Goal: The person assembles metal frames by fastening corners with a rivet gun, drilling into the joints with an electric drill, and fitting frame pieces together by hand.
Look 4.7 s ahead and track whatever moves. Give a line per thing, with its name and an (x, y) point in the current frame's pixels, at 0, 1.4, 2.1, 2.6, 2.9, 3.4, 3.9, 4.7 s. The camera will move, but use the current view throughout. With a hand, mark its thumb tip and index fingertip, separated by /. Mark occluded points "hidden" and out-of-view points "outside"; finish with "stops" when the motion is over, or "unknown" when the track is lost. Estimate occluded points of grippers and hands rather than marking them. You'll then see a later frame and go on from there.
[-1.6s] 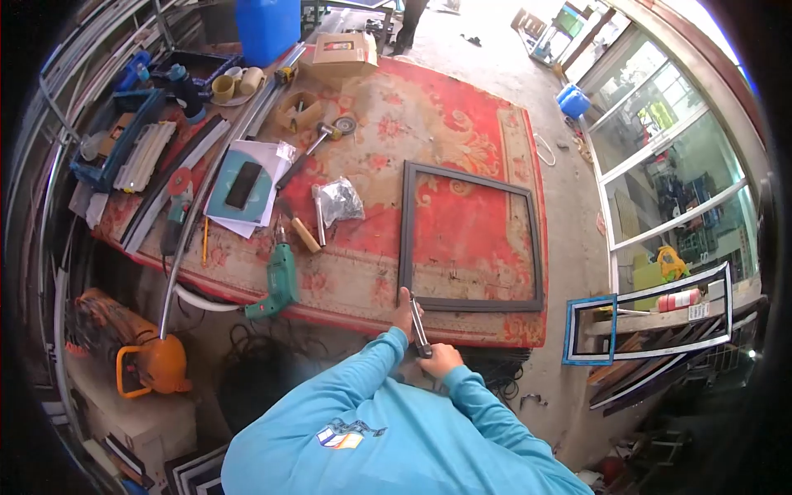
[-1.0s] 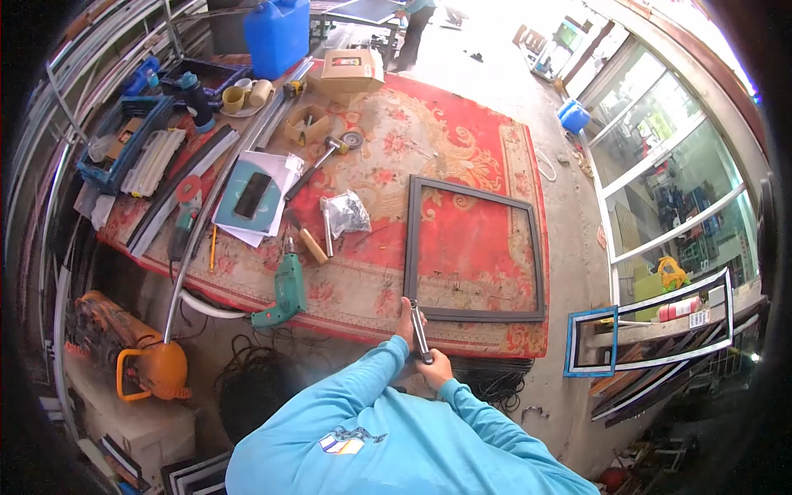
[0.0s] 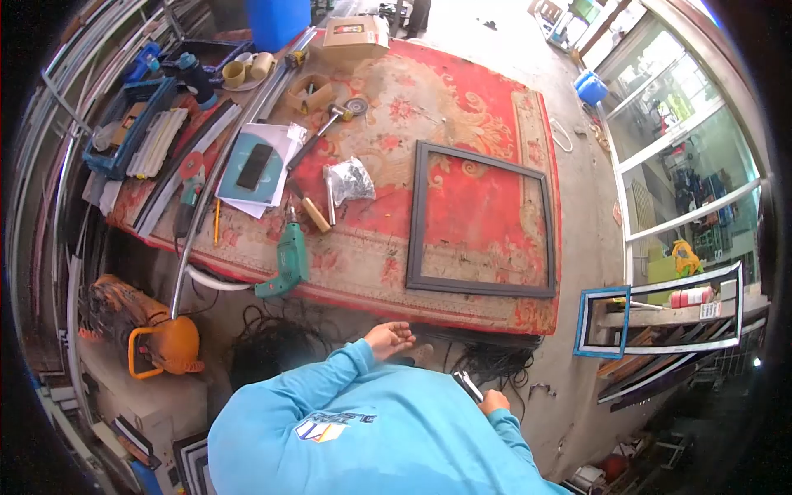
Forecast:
teal hand rivet gun: (470, 387) (446, 335) (446, 321) (449, 321) (448, 322) (446, 324) (449, 323) (434, 306)
left hand: (401, 340)/(407, 325) (415, 298)/(419, 302) (404, 273)/(416, 278) (413, 276)/(418, 272) (411, 277)/(416, 274) (410, 277)/(418, 276) (432, 293)/(434, 281) (412, 291)/(403, 268)
right hand: (480, 404)/(481, 399) (450, 356)/(449, 346) (448, 353)/(446, 336) (450, 351)/(447, 336) (449, 356)/(447, 333) (452, 363)/(445, 333) (453, 368)/(449, 323) (437, 294)/(437, 318)

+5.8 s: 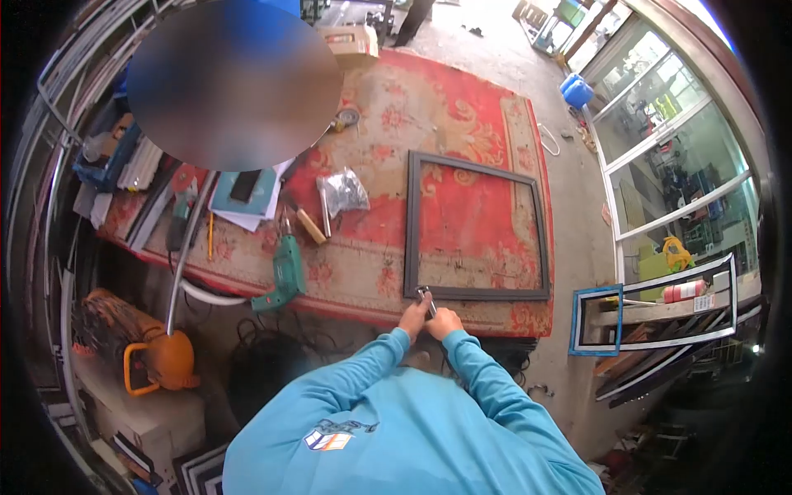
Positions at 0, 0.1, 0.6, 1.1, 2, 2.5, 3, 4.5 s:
teal hand rivet gun: (428, 307) (430, 309) (436, 318) (431, 321) (430, 318) (370, 311) (354, 268) (351, 277)
dark grey rectangular metal frame: (478, 228) (478, 228) (478, 228) (478, 228) (478, 228) (478, 228) (472, 238) (457, 250)
left hand: (425, 292)/(432, 304) (424, 290)/(433, 301) (412, 285)/(431, 298) (412, 285)/(429, 300) (411, 288)/(428, 298) (332, 276)/(354, 282) (375, 266)/(366, 251) (384, 308)/(378, 289)
right hand: (424, 321)/(434, 317) (428, 324)/(439, 319) (440, 349)/(442, 343) (430, 356)/(441, 350) (430, 348)/(432, 339) (435, 350)/(434, 342) (457, 309)/(468, 289) (522, 327)/(538, 329)

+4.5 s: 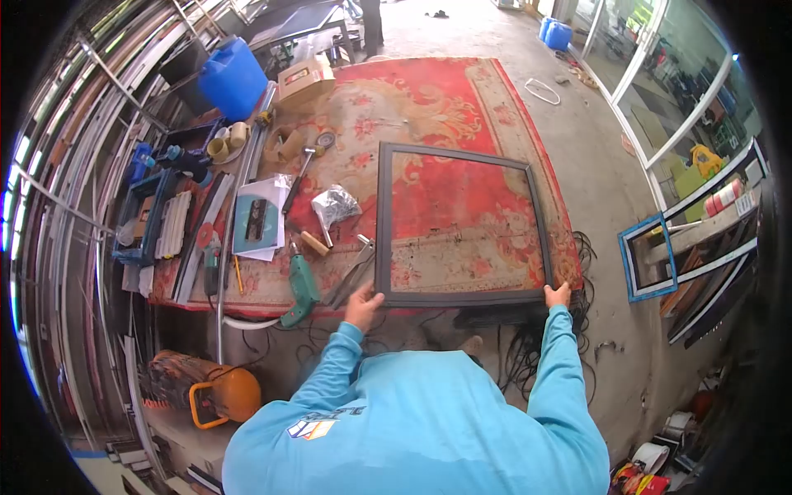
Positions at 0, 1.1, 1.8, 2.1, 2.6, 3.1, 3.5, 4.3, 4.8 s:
dark grey rectangular metal frame: (463, 226) (495, 251) (495, 178) (486, 226) (544, 244) (499, 213) (482, 213) (495, 199) (496, 198)
left hand: (383, 295)/(378, 280) (390, 258)/(394, 246) (406, 119)/(417, 136) (403, 128)/(410, 128) (418, 210)/(405, 222) (416, 149)/(432, 139) (389, 142)/(421, 140) (360, 103)/(417, 86) (400, 112)/(423, 103)
right hand: (545, 285)/(565, 283) (481, 306)/(482, 301) (451, 320)/(456, 293) (508, 313)/(514, 297) (561, 223)/(570, 211) (512, 174)/(534, 167) (430, 163)/(444, 148) (451, 145)/(461, 131) (450, 140)/(463, 127)

